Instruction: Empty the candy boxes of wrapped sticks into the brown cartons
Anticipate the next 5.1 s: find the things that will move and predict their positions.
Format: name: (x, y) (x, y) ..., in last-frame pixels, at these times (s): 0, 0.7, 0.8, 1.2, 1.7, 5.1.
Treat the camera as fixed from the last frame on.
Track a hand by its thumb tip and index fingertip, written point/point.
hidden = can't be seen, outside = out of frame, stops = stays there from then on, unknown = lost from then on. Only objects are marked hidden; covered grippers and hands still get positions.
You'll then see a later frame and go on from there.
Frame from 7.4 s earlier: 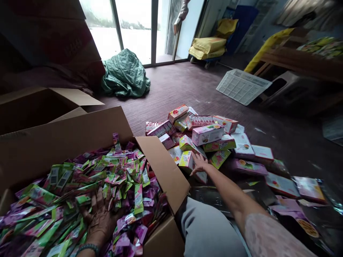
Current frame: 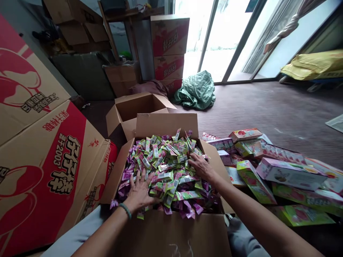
brown cardboard carton: (165, 189) (165, 189) (165, 189) (165, 189) (165, 189) (173, 168)
pile of green and purple wrapped candy sticks: (166, 173) (169, 176) (169, 177) (166, 181) (168, 174) (165, 153)
left hand: (158, 199)/(152, 173) (155, 158)/(151, 146) (164, 156)/(160, 140) (157, 160)/(158, 149) (154, 165)/(157, 151) (189, 150)/(181, 145)
right hand: (196, 164)/(187, 163) (181, 142)/(180, 133) (176, 145)/(174, 136) (179, 150)/(181, 145) (180, 173)/(178, 158) (201, 185)/(213, 164)

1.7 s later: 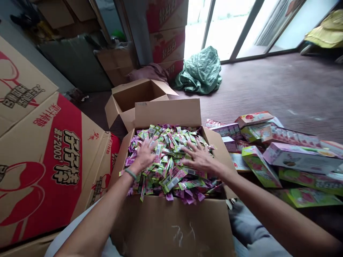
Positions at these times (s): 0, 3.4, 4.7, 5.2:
brown cardboard carton: (170, 180) (174, 158) (166, 154) (160, 142)
pile of green and purple wrapped candy sticks: (170, 163) (167, 143) stops
left hand: (155, 155)/(158, 142) (189, 140)/(181, 135) (169, 176)/(166, 161) unknown
right hand: (182, 162)/(180, 148) (203, 174)/(216, 152) (161, 102)/(165, 95) (153, 106)/(161, 106)

